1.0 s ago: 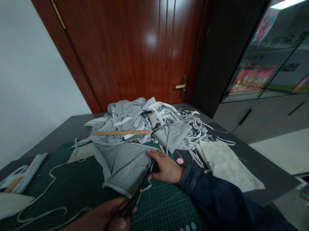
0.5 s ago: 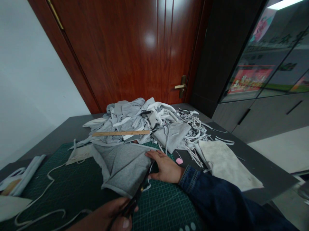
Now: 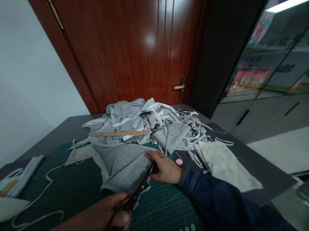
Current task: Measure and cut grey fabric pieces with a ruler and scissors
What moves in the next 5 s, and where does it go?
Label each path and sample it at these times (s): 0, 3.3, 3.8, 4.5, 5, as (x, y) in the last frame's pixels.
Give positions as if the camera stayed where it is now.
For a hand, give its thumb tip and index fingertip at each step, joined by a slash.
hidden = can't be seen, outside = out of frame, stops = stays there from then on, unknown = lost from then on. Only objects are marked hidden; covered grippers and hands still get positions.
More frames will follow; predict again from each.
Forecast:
black scissors: (135, 196) hidden hidden (137, 187) (138, 187)
right hand: (149, 182)/(144, 155) (149, 174)/(150, 152) (149, 174)/(151, 150) stops

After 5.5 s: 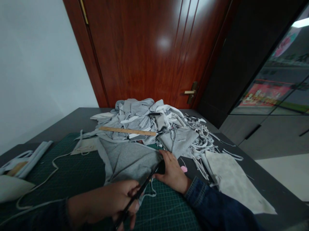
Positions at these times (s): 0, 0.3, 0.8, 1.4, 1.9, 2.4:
left hand: (144, 217)/(141, 203) (141, 214)/(143, 201) (142, 214)/(145, 201) (138, 218)/(142, 202) (142, 210)/(146, 198) (143, 207)/(146, 196)

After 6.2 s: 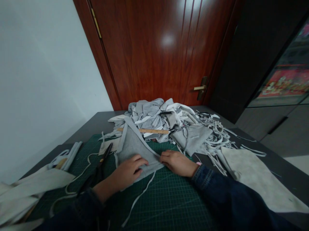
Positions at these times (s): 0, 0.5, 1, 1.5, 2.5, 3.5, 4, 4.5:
black scissors: (98, 169) (98, 169) (98, 169) (98, 169) (98, 169) (99, 171) (92, 173) (129, 186)
grey fabric piece: (132, 149) (133, 148) (133, 152) (133, 147) (131, 149) (134, 160) (134, 160) (132, 156)
thin grey fabric strip: (137, 199) (137, 199) (133, 208) (158, 208) stops
left hand: (141, 171)/(149, 168) (137, 172)/(149, 165) (146, 184)/(148, 185) (152, 168)/(155, 172) (148, 174)/(162, 160) (92, 186)/(95, 179) (91, 170)/(96, 173) (121, 207)/(130, 202)
right hand: (164, 163)/(161, 167) (166, 166)/(159, 169) (166, 168)/(165, 171) (166, 167)/(164, 170) (169, 168)/(161, 168) (175, 169)/(163, 170) stops

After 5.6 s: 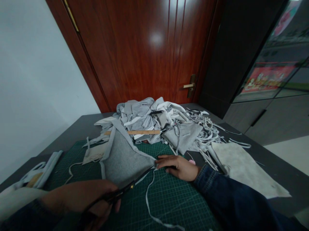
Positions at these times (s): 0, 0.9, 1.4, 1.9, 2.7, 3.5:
black scissors: (125, 190) (129, 187) (128, 191) (130, 192) (131, 192) (134, 190)
left hand: (107, 215)/(116, 210) (111, 218)/(122, 208) (110, 215)/(122, 212) (121, 222)/(126, 215) (121, 223)/(126, 214) (129, 218)/(132, 211)
right hand: (167, 170)/(155, 169) (168, 177)/(153, 176) stops

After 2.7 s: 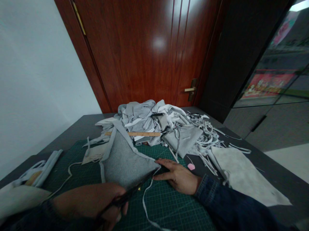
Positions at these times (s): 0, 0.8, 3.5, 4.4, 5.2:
black scissors: (130, 193) (134, 191) (80, 175) stops
grey fabric piece: (123, 161) (123, 161) (121, 181) (119, 154) (129, 168)
left hand: (119, 225)/(124, 216) (127, 221)/(130, 213) (134, 144)/(140, 141) (101, 138)/(104, 136) (119, 179)/(134, 173)

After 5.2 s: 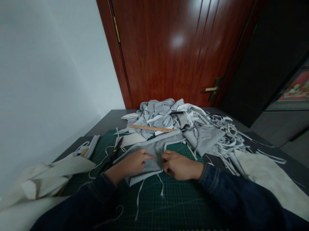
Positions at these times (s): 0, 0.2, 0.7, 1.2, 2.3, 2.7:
grey fabric piece: (151, 155) (153, 151) (150, 157) (150, 155) (146, 156) (143, 167)
thin grey fabric strip: (141, 187) (141, 187) (137, 203) (181, 164) (189, 162) (189, 162)
left hand: (143, 163)/(154, 161) (144, 165)/(152, 161) (142, 164)/(147, 154) (145, 164)/(148, 154) (148, 120)/(148, 117) (145, 148)/(151, 149)
right hand: (166, 171)/(164, 175) (151, 175)/(143, 166) (145, 203)/(137, 199) (184, 166)/(184, 173) (147, 195)/(150, 193) (154, 190)/(154, 188)

